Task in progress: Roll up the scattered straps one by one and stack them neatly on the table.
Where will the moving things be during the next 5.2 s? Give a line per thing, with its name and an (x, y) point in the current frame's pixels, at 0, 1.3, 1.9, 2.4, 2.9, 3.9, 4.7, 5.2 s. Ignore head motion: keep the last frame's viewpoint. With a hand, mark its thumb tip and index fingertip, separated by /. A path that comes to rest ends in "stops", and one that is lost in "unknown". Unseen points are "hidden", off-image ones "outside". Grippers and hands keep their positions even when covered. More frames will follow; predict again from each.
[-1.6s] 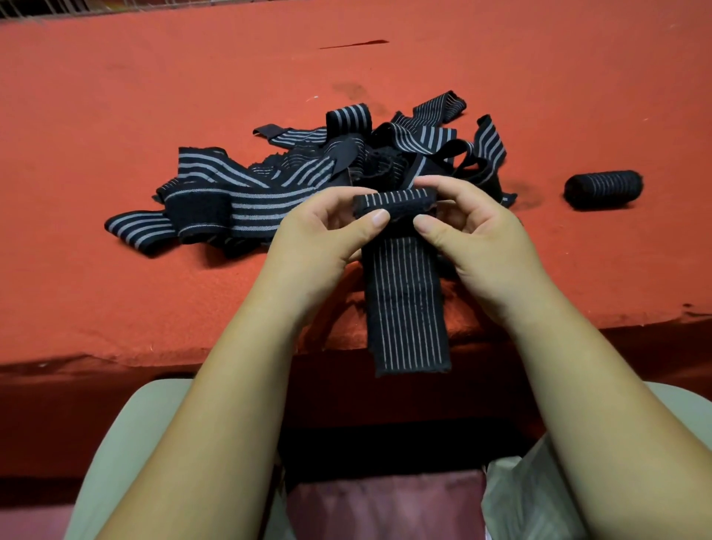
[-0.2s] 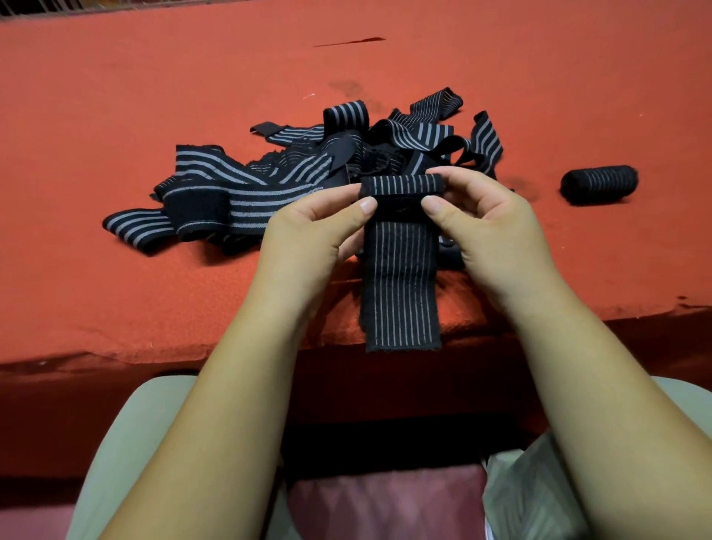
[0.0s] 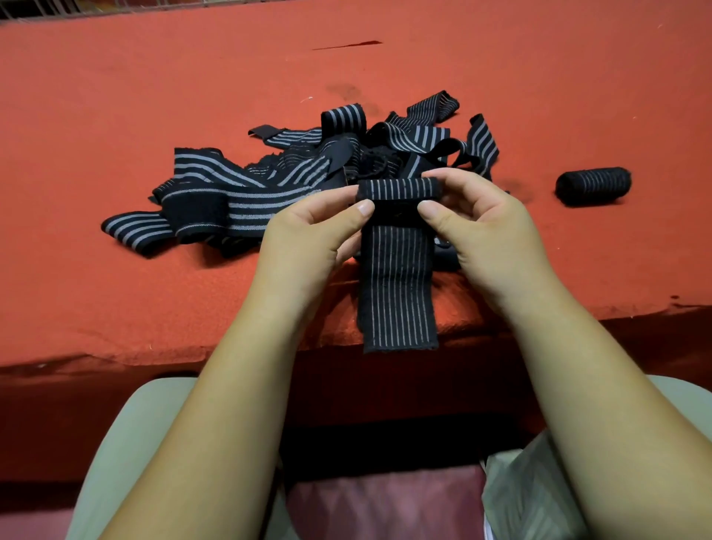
black pinstriped elastic strap: (397, 247) (398, 235) (401, 228) (401, 230) (394, 224) (388, 241) stops
left hand: (368, 212)/(368, 195) (378, 236)/(389, 217) (368, 232)/(371, 210) (389, 232)/(368, 237) (367, 224)/(352, 234) (362, 240)/(373, 239) (376, 223)/(386, 235) (373, 221)/(383, 214)
right hand: (424, 209)/(425, 177) (424, 215)/(443, 185) (428, 211)/(450, 180) (427, 212)/(449, 181) (425, 211)/(447, 178) (416, 225)/(431, 194) (408, 230)/(428, 203) (409, 222)/(406, 202)

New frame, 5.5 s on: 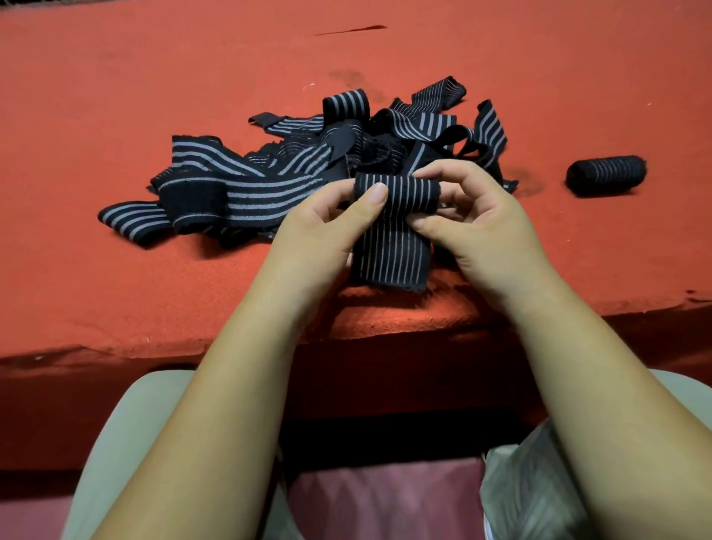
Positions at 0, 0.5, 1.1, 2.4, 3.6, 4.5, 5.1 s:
black pinstriped elastic strap: (395, 223) (400, 213) (404, 209) (627, 187) (629, 196) stops
black pinstriped elastic strap: hidden hidden hidden hidden hidden (372, 168) (391, 157)
left hand: (376, 198)/(383, 194) (380, 202)/(381, 184) (381, 211)/(373, 190) (626, 194)/(600, 177) (461, 202)/(478, 201) (313, 189)/(313, 181) (379, 188)/(361, 125)
right hand: (415, 226)/(417, 182) (423, 198)/(413, 185) (431, 195)/(422, 177) (667, 196)/(661, 173) (541, 163)/(522, 161) (387, 176)/(395, 177) (420, 148)/(424, 147)

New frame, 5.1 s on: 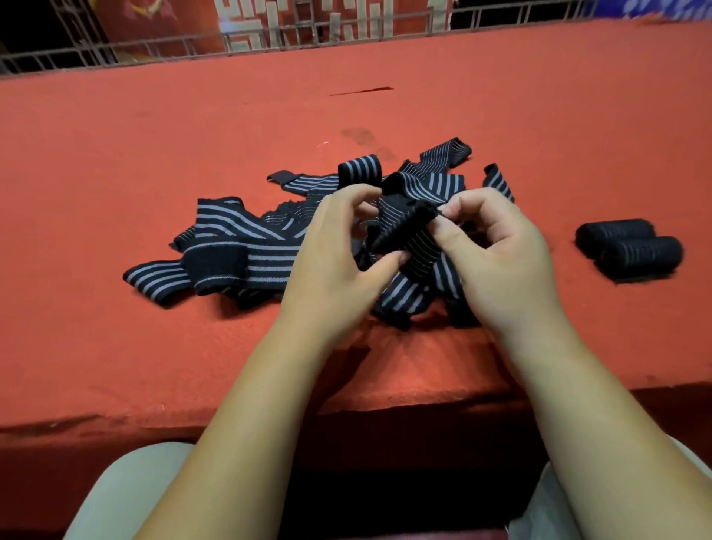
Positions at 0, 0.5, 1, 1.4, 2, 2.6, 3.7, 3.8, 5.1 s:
black pinstriped elastic strap: (408, 232) (407, 288) (392, 316) (464, 259) (453, 331) (469, 313) (491, 271) (491, 268) (450, 292)
black pinstriped elastic strap: (442, 157) (442, 157) (442, 157) (442, 157) (442, 157) (442, 157) (462, 145) (451, 136) (312, 135)
left hand: (396, 258)/(379, 201) (361, 251)/(370, 236) (337, 248)/(349, 265) (410, 332)/(406, 324) (408, 323)/(407, 333) (454, 191)/(452, 209) (453, 121)/(445, 131) (450, 103)/(441, 107) (282, 144)/(237, 79)
right hand: (436, 223)/(441, 223) (415, 247)/(408, 248) (391, 282)/(388, 291) (513, 220)/(500, 228) (521, 232)/(510, 242) (550, 201)/(534, 222) (551, 191)/(535, 207) (554, 188)/(538, 205) (438, 182)/(419, 186)

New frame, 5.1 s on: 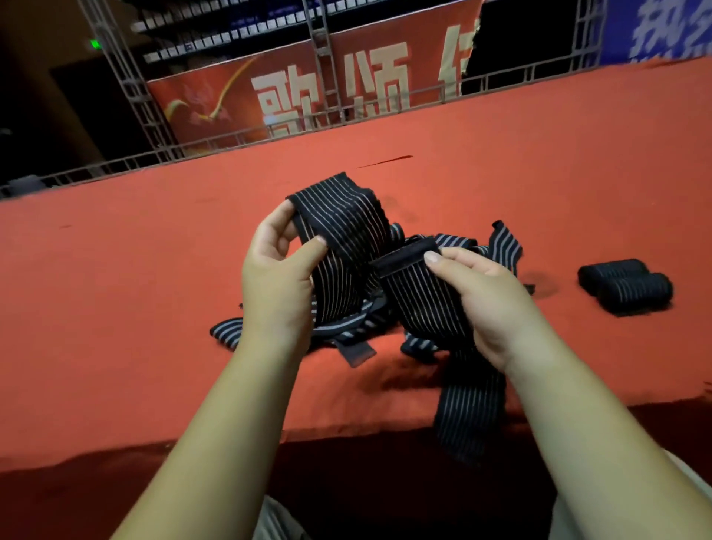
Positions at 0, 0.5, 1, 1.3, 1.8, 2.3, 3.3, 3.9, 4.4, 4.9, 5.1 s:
black pinstriped elastic strap: (447, 334) (398, 367) (423, 390) (419, 386) (433, 372) (393, 393) (385, 388) (384, 385) (386, 390) (382, 383) (376, 387)
black pinstriped elastic strap: (343, 228) (285, 281) (353, 453) (371, 389) (380, 397) (361, 311) (367, 299) (371, 296) (389, 388) (385, 380) (379, 384)
left hand: (325, 244)/(296, 208) (244, 302)/(222, 275) (324, 334)/(330, 314) (359, 333)/(356, 339) (340, 319)/(345, 325) (345, 324)/(350, 326) (351, 330)/(365, 326) (344, 325)/(364, 318) (347, 332)/(365, 335) (344, 323)/(356, 323) (338, 319)/(349, 316)
right hand: (429, 257)/(417, 261) (378, 301)/(365, 306) (390, 329)/(392, 340) (400, 325)/(400, 337) (419, 314)/(408, 325) (401, 339)/(395, 345) (394, 325)/(388, 332) (395, 318)/(392, 329) (398, 321)/(395, 335) (380, 333)/(391, 347) (371, 351)/(382, 379)

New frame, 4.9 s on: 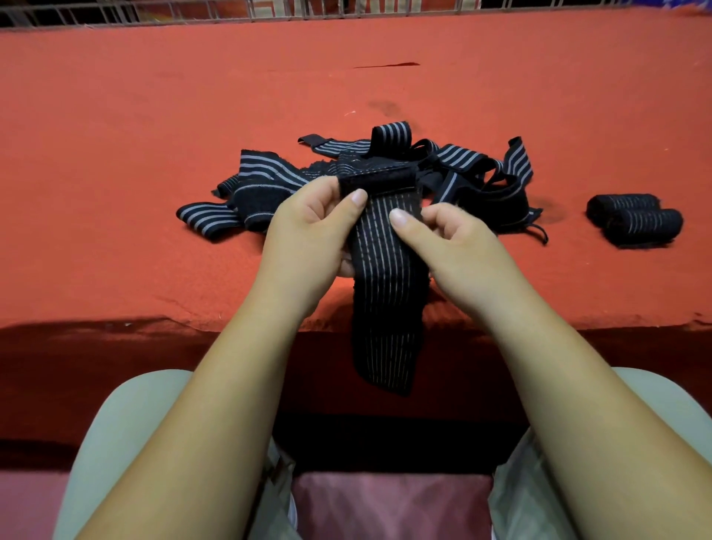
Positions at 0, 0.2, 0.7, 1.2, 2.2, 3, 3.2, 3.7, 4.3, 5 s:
black pinstriped elastic strap: (388, 273) (381, 276) (382, 269) (392, 294) (398, 298) (398, 300) (399, 299) (398, 301) (400, 296) (400, 296)
black pinstriped elastic strap: (388, 273) (381, 276) (382, 269) (392, 294) (398, 298) (398, 300) (399, 299) (398, 301) (400, 296) (400, 296)
left hand: (356, 199)/(369, 202) (347, 195)/(360, 194) (336, 188)/(344, 192) (371, 209)/(375, 226) (375, 237)/(381, 228) (383, 250)/(387, 233) (384, 245)/(388, 230) (384, 241)/(385, 227) (380, 245)/(387, 231) (386, 251)/(381, 232)
right hand: (396, 216)/(402, 237) (385, 232)/(387, 269) (381, 272)/(380, 285) (408, 236)/(409, 265) (421, 234)/(406, 225) (420, 237)/(414, 227) (420, 242)/(413, 225) (419, 238)/(413, 227) (418, 245)/(414, 225) (420, 246)/(414, 235)

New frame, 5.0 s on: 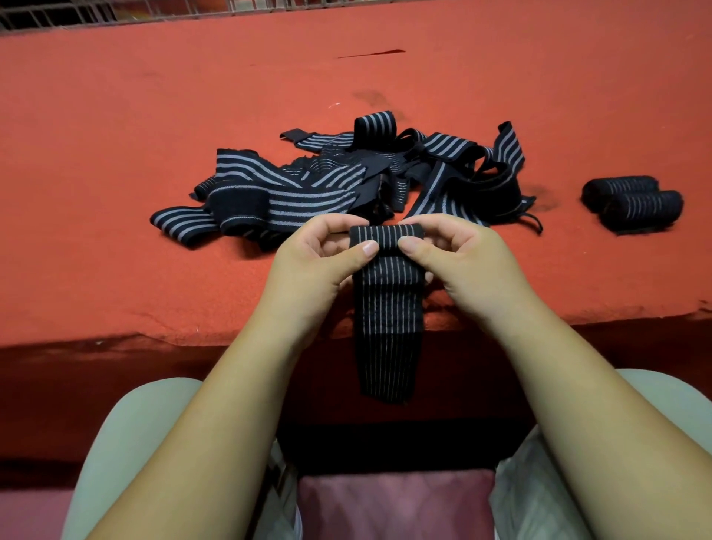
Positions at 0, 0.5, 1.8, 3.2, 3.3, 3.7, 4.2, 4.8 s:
black pinstriped elastic strap: (388, 298) (388, 301) (389, 297) (394, 292) (395, 293) (396, 292) (397, 278) (402, 275)
black pinstriped elastic strap: (388, 298) (388, 301) (389, 297) (394, 292) (395, 293) (396, 292) (397, 278) (402, 275)
left hand: (371, 252)/(365, 231) (370, 251)/(370, 233) (352, 241)/(357, 239) (368, 269)/(367, 244) (366, 258)/(367, 244) (370, 259)/(369, 240) (363, 253)/(356, 232) (375, 259)/(361, 233)

